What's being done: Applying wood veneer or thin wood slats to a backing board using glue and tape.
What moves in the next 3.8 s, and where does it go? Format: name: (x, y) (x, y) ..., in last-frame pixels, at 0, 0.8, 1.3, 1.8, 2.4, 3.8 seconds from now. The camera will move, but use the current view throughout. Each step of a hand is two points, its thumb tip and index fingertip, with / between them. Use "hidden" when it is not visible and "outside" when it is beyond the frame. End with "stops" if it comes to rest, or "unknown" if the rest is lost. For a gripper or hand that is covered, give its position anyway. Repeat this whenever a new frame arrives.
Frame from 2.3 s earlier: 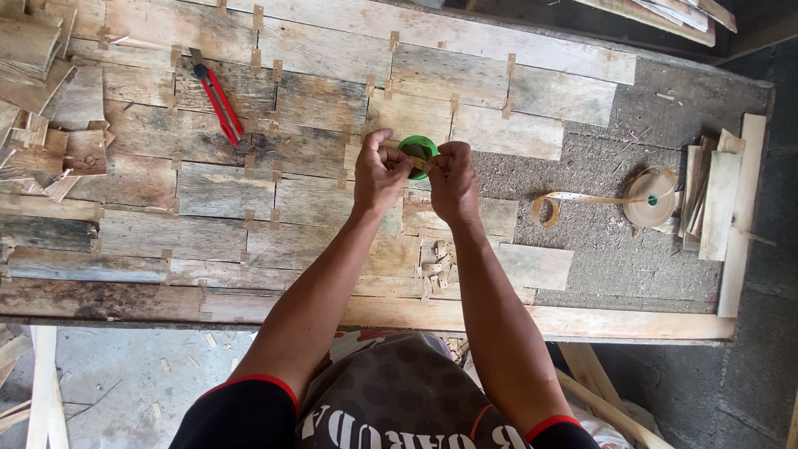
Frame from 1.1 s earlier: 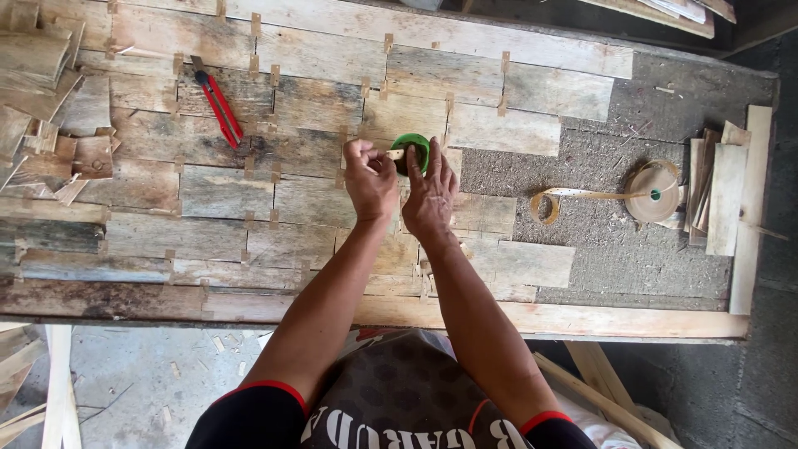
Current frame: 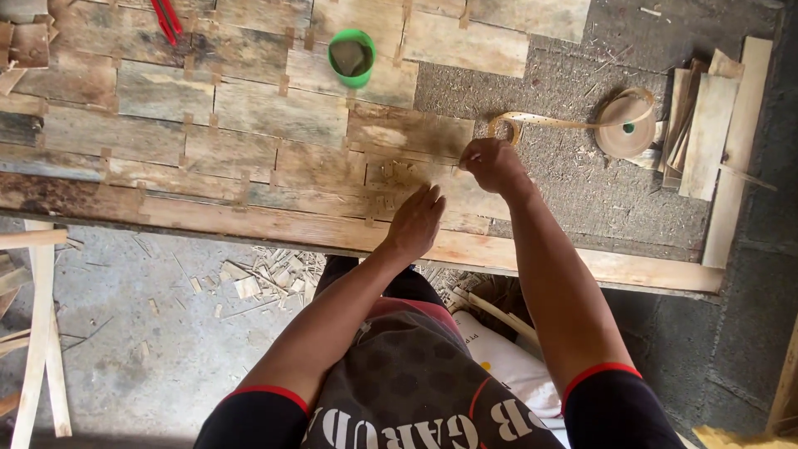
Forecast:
left hand: (437, 218)/(442, 200) (451, 201)/(459, 180) (453, 202)/(458, 176) (452, 201)/(459, 174) (453, 201)/(458, 174) (458, 213)/(448, 181)
right hand: (462, 161)/(465, 162) (456, 153)/(457, 158) (456, 155)/(456, 153) (459, 153)/(472, 144) (459, 145)/(475, 145) (458, 161)/(477, 145)

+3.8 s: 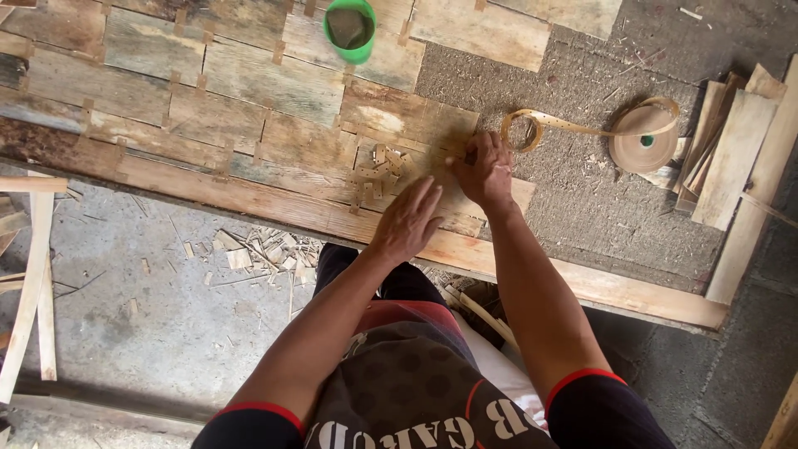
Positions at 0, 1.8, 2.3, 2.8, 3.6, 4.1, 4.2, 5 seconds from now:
right hand: (449, 166)/(471, 151) (425, 332)/(426, 329) (385, 345)/(394, 346) (278, 284)/(287, 278) (285, 255)/(292, 250) (280, 232)/(290, 232) (280, 236)/(290, 237) (275, 235)/(283, 237)

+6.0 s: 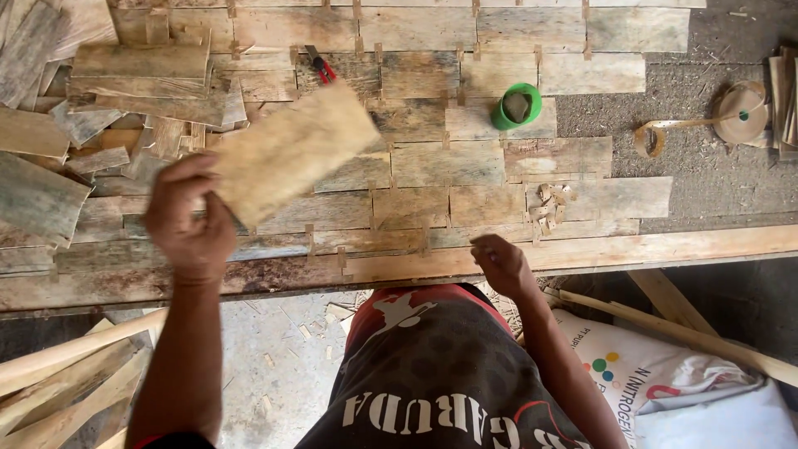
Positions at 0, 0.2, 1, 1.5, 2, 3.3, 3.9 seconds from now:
light wood veneer slat: (292, 155) (379, 189) (417, 207) (424, 211) (493, 169) (558, 136) (544, 137)
roll of brown paper tape: (741, 115) (741, 115) (741, 115) (708, 120) (703, 117) stops
left hand: (204, 176)/(214, 180) (296, 202)/(304, 208) (442, 245)/(423, 234) (471, 244)/(455, 237) (523, 175)/(508, 164) (524, 155)/(526, 136) (508, 167)/(518, 139)
right hand: (477, 249)/(476, 242) (492, 213)/(479, 191) (602, 177)/(627, 146) (605, 155)/(604, 134) (670, 229)/(674, 173) (636, 135)/(641, 128) (618, 133)/(623, 128)

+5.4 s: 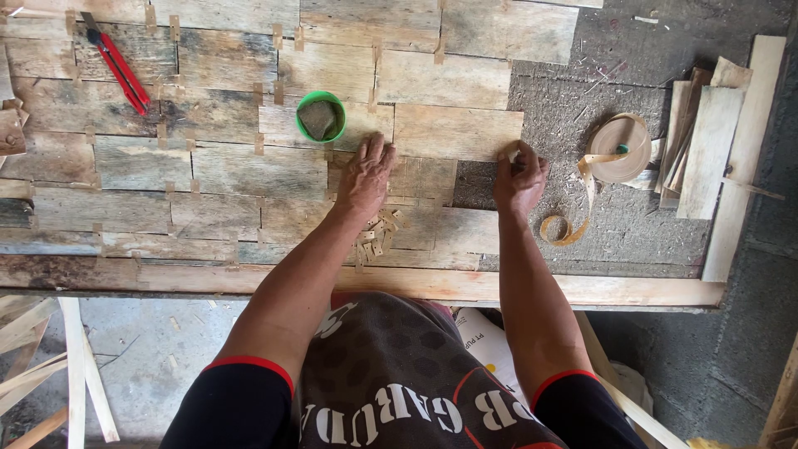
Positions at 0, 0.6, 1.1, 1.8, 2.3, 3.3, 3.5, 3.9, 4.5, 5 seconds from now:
left hand: (375, 170)/(390, 143) (372, 170)/(390, 142) (372, 171)/(389, 142) (370, 168)/(388, 137) (370, 167)/(389, 135) (370, 169)/(388, 136) (370, 168)/(388, 136) (373, 171)/(387, 138) (337, 231)/(334, 225) (299, 287)/(295, 290)
right hand: (501, 157)/(514, 147) (502, 158)/(516, 147) (503, 158)/(518, 145) (489, 161)/(516, 145) (490, 162)/(515, 144) (488, 163)/(519, 142) (487, 163)/(518, 141) (488, 167)/(520, 141) (527, 176)/(544, 162) (441, 227)/(438, 223)

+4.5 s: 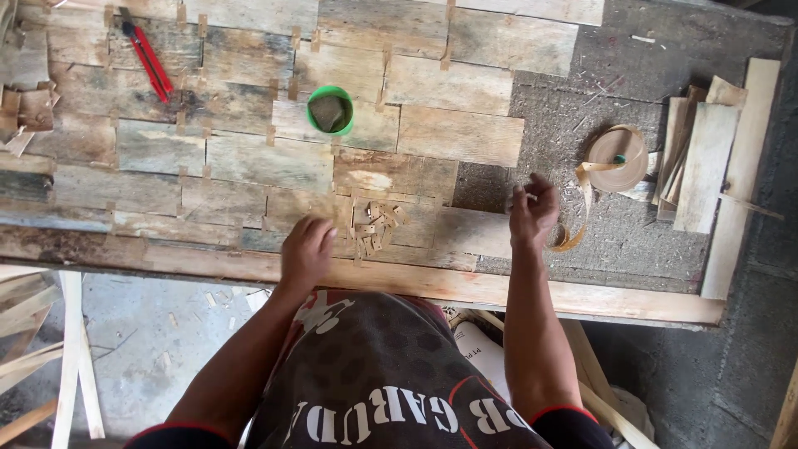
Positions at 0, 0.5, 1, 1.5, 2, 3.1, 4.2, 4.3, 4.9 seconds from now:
short strip of brown tape: hidden hidden hidden (329, 228) (289, 195) (304, 126) (318, 123) (318, 120) (315, 108)
left hand: (333, 230)/(331, 224) (292, 284)/(288, 287) (283, 278)/(274, 294) (314, 236)/(323, 246) (289, 189)/(294, 188) (292, 126)/(295, 127) (312, 110)/(294, 114) (312, 109)/(294, 114) (293, 105)/(300, 116)
right hand: (518, 188)/(534, 176) (434, 232)/(431, 228) (389, 223)/(385, 214) (340, 218)/(340, 221) (285, 199)/(281, 196) (315, 130)/(320, 123) (326, 123)/(330, 111) (329, 124)/(332, 113) (323, 114)/(335, 102)

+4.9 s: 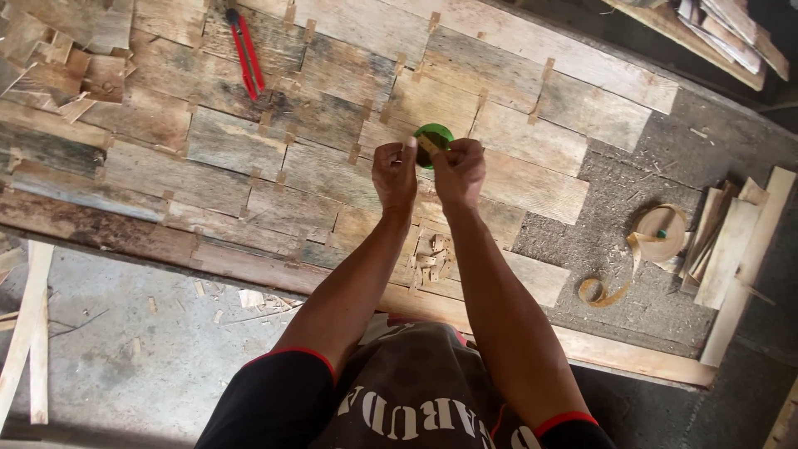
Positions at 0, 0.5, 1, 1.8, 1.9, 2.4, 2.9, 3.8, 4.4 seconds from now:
short strip of brown tape: (429, 146) (432, 156) (430, 148) (423, 145) (424, 147) (414, 148) (430, 174) (478, 198) (483, 197)
left hand: (409, 140)/(404, 147) (422, 143)/(396, 144) (424, 144)/(412, 127) (420, 146)/(412, 123) (420, 146)/(413, 124) (408, 145)/(396, 130) (418, 175)/(403, 165) (472, 253)/(474, 224) (484, 247)/(486, 211)
right hand: (436, 153)/(450, 144) (442, 163)/(453, 152) (443, 156)/(457, 143) (441, 181)/(428, 142) (440, 188)/(426, 144) (438, 188)/(433, 141) (445, 178)/(454, 171) (482, 194)/(485, 193) (483, 193)/(485, 192)

